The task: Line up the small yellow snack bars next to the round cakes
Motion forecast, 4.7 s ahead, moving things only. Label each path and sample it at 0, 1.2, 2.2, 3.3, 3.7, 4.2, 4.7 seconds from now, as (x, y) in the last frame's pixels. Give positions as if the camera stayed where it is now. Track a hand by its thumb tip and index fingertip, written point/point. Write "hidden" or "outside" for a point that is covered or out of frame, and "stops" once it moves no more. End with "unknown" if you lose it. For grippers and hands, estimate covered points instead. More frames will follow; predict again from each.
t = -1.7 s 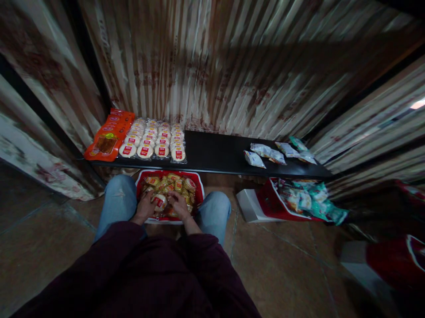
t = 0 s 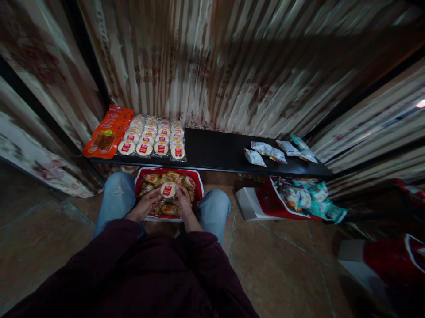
round white wrapped cake with red label: (168, 190) (161, 191) (164, 184) (160, 150) stops
left hand: (162, 197)/(163, 189) (158, 192)/(159, 187) (160, 191)/(157, 184) (156, 156)/(155, 151) (156, 156)/(156, 151) (159, 156)/(161, 151) (159, 157)/(162, 151)
right hand: (177, 187)/(175, 188) (170, 190)/(166, 188) (168, 189)/(173, 181) (164, 162)/(162, 153) (163, 162)/(163, 151) (167, 160)/(165, 149) (176, 154)/(176, 145)

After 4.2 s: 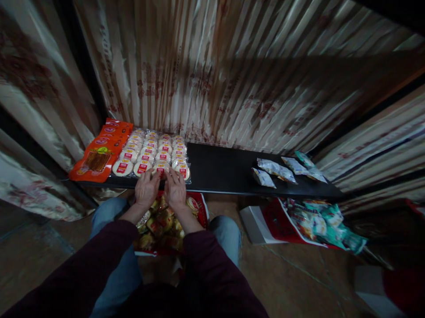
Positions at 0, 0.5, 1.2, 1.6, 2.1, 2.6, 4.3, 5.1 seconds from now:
left hand: (159, 180)/(161, 172) (159, 180)/(162, 172) (161, 180)/(162, 172) (162, 180)/(163, 172) (162, 193)/(166, 181) (166, 228)/(173, 221) (156, 227)/(155, 219) (158, 236)/(157, 228)
right hand: (167, 184)/(166, 171) (178, 175)/(178, 165) (177, 175)/(177, 164) (176, 175)/(176, 164) (190, 185)/(190, 174) (188, 211)/(190, 202) (172, 225)/(172, 215) (172, 230)/(173, 222)

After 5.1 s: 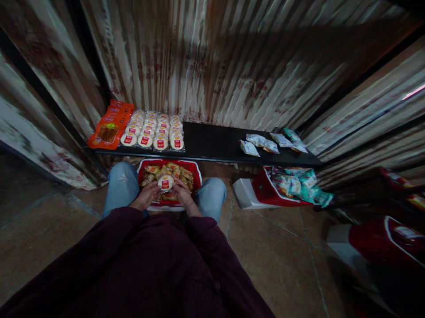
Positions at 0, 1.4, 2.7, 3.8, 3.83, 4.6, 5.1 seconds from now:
round white wrapped cake with red label: (165, 183) (162, 184) (166, 180) (164, 174) (163, 173) (146, 151) (144, 142)
left hand: (161, 187)/(160, 183) (161, 183)/(161, 183) (164, 185)/(164, 181) (159, 178)/(156, 174) (159, 177)/(156, 174) (141, 155)/(139, 155) (139, 147)/(138, 145)
right hand: (172, 184)/(173, 179) (167, 188)/(166, 182) (170, 183)/(170, 180) (169, 175)/(170, 173) (169, 175)/(170, 172) (151, 160)/(149, 154) (148, 154)/(146, 144)

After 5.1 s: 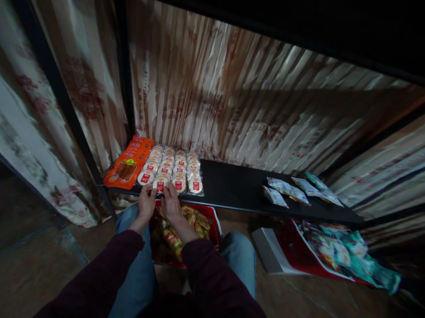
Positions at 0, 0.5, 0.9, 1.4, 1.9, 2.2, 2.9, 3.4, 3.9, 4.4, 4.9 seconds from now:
left hand: (154, 189)/(153, 187) (159, 190)/(160, 183) (163, 192)/(164, 183) (166, 192)/(167, 181) (168, 190)/(168, 179) (166, 189)/(166, 178) (168, 191)/(166, 178) (167, 190)/(163, 178) (166, 186)/(166, 174) (171, 187)/(172, 176) (170, 188)/(171, 176)
right hand: (164, 199)/(163, 186) (163, 198)/(164, 185) (167, 198)/(165, 186) (186, 188)/(190, 178) (183, 187)/(188, 177) (183, 187)/(187, 178) (180, 187)/(185, 177) (186, 186)/(191, 178) stops

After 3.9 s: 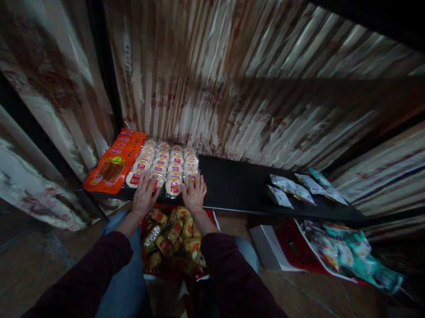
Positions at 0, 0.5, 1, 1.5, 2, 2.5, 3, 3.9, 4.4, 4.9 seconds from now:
left hand: (158, 188)/(157, 175) (164, 189)/(165, 177) (163, 190)/(165, 177) (163, 190)/(164, 175) (162, 191)/(162, 175) (154, 180)/(153, 168) (155, 164)/(153, 156) (150, 164)/(150, 156) (165, 187)/(163, 174) (165, 188)/(165, 174)
right hand: (183, 185)/(189, 176) (181, 185)/(187, 175) (181, 185)/(187, 174) (181, 185)/(186, 174) (172, 191)/(175, 176) unknown

